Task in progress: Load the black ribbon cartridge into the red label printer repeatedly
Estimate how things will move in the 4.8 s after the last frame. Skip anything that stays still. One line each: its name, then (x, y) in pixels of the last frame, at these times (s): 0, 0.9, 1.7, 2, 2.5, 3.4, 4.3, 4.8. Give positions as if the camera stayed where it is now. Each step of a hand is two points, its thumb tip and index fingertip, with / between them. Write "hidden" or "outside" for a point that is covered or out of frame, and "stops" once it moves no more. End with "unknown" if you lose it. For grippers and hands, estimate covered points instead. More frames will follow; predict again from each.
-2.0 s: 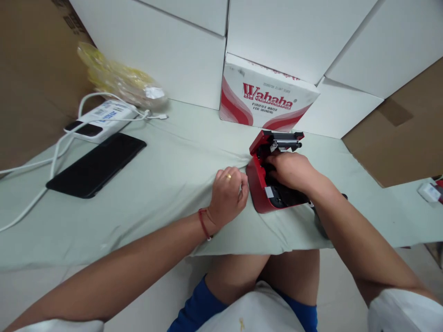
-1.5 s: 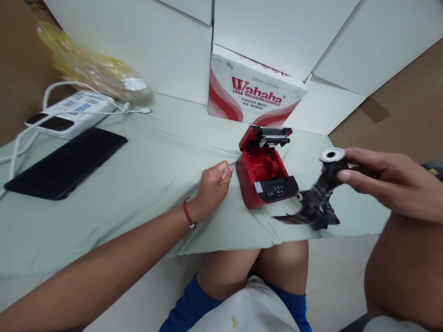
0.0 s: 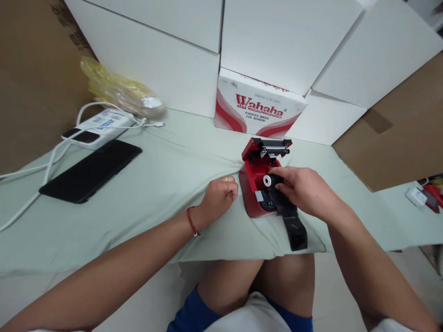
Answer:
matte black ribbon roll: (277, 187) (259, 183) (277, 196) (278, 192) (278, 196) (290, 184) (319, 188) (319, 188)
crinkled black ribbon roll: (330, 216) (330, 216) (330, 216) (330, 216) (330, 216) (330, 216) (331, 211) (312, 216)
left hand: (227, 195)/(231, 203) (231, 195)/(233, 202) (260, 176)/(270, 167) (261, 186)/(269, 179) (240, 201)/(259, 199) (235, 181)/(223, 190) (229, 188)/(237, 194) (231, 192)/(236, 199)
right hand: (281, 184)/(267, 173) (283, 222)/(272, 203) (280, 227)/(277, 205) (283, 224)/(276, 205) (285, 224)/(274, 206) (296, 184)/(284, 172) (333, 203)/(326, 195) (318, 210)/(300, 203)

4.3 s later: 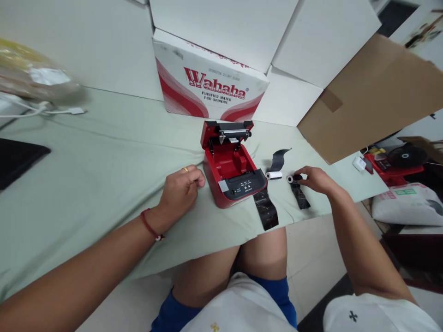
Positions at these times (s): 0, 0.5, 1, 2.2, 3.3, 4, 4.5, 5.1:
matte black ribbon roll: (276, 169) (276, 169) (276, 169) (276, 169) (276, 169) (276, 169) (276, 169) (278, 180)
crinkled black ribbon roll: (297, 187) (276, 196) (229, 164) (240, 185) (233, 170) (315, 206) (295, 196) (295, 196)
left hand: (190, 182)/(200, 187) (193, 186)/(201, 193) (196, 188)/(201, 195) (207, 160)/(216, 143) (197, 198)/(218, 188) (196, 170)/(173, 186) (188, 162)/(178, 181) (193, 166)/(180, 182)
right hand: (299, 180)/(293, 174) (281, 190)/(266, 186) (232, 159)/(225, 161) (254, 211)/(245, 189) (242, 171)/(242, 174) (319, 211)/(308, 205) (299, 177)/(295, 166) (299, 166)/(294, 165)

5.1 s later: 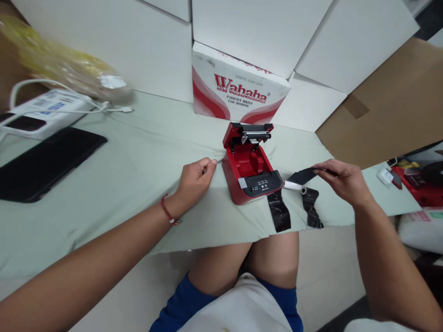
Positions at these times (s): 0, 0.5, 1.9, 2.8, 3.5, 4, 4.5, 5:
matte black ribbon roll: (298, 181) hidden (251, 162) (248, 156) (248, 173) (251, 173) (263, 182) (264, 185)
left hand: (216, 162)/(204, 175) (212, 158)/(213, 174) (208, 162)/(214, 167) (208, 187)/(210, 196) (209, 181)/(210, 189) (212, 155)/(219, 156) (239, 156)/(245, 149) (234, 178)/(246, 174)

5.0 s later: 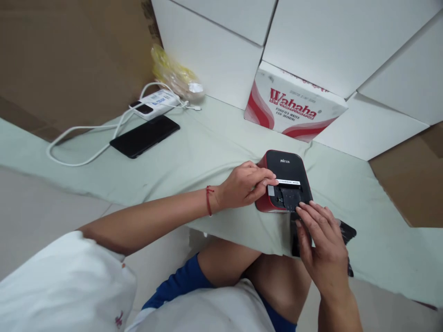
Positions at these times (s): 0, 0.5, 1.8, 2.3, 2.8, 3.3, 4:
glossy black ribbon roll: (295, 238) (295, 238) (295, 238) (295, 238) (323, 208) (280, 179) (276, 174)
matte black ribbon roll: (291, 198) (291, 197) (342, 225) (320, 214) (324, 217) stops
left hand: (264, 182)/(277, 182) (253, 189)/(273, 191) (253, 169)/(239, 174) (250, 168)/(248, 166) (242, 177)/(247, 178) (242, 179)/(249, 182) (242, 178)/(249, 181)
right hand: (301, 225)/(294, 209) (300, 224)/(294, 208) (348, 225)/(335, 212) (308, 202)/(303, 202) (320, 206)/(305, 196) (283, 172)/(275, 165) (285, 224)/(280, 203)

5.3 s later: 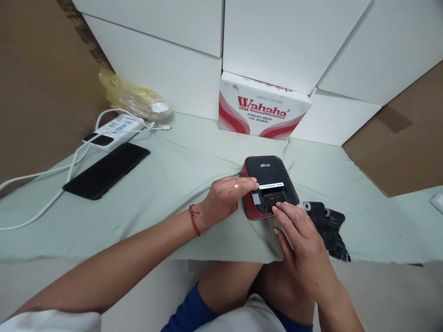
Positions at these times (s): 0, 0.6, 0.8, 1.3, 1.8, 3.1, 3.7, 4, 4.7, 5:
glossy black ribbon roll: (276, 198) (275, 200) (263, 187) (261, 180) (363, 211) (289, 240) stops
crinkled black ribbon roll: (334, 227) (334, 227) (334, 227) (334, 227) (334, 227) (313, 212) (261, 177) (259, 183) (264, 184) (265, 185)
left hand: (241, 191)/(260, 190) (238, 204)/(259, 203) (239, 205)/(257, 203) (238, 213)/(243, 222) (238, 211)/(240, 222) (237, 210)/(243, 219) (238, 212)/(244, 219) (239, 212)/(245, 219) (243, 184)/(251, 179) (244, 135)/(250, 133)
right hand: (280, 231)/(271, 210) (280, 231)/(271, 209) (278, 232)/(270, 211) (266, 179)/(263, 175) (312, 208)/(305, 194) (320, 213)/(305, 200) (264, 178)/(253, 171) (275, 198)/(264, 190) (281, 232)/(274, 206) (281, 232)/(274, 207)

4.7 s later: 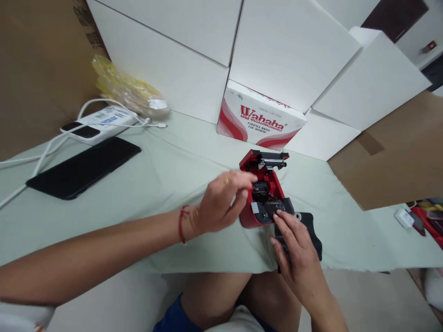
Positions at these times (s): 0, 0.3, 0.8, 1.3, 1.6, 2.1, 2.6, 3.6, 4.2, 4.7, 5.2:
matte black ribbon roll: (307, 228) (307, 228) (307, 228) (307, 228) (307, 228) (307, 228) (307, 228) (324, 240) (258, 185) (260, 192) (262, 191)
crinkled black ribbon roll: (262, 193) (263, 194) (273, 209) (272, 211) (261, 199) (258, 186) (314, 213) (294, 206) stops
left hand: (245, 192)/(254, 188) (251, 144)/(255, 142) (253, 204)/(262, 200) (239, 217)/(257, 214) (242, 215)/(259, 212) (236, 203)/(243, 203) (234, 194)/(224, 199) (234, 194)/(233, 197) (235, 201)/(239, 204) (235, 201)/(238, 205) (242, 165)/(242, 152)
right hand: (276, 241)/(272, 216) (276, 241)/(272, 216) (277, 241)/(273, 216) (273, 241)/(273, 218) (279, 234)/(273, 220) (258, 191)/(255, 186) (317, 210)/(310, 203) (330, 238)/(312, 231) (263, 186)/(253, 178) (279, 229)/(268, 211) (276, 237)/(273, 212)

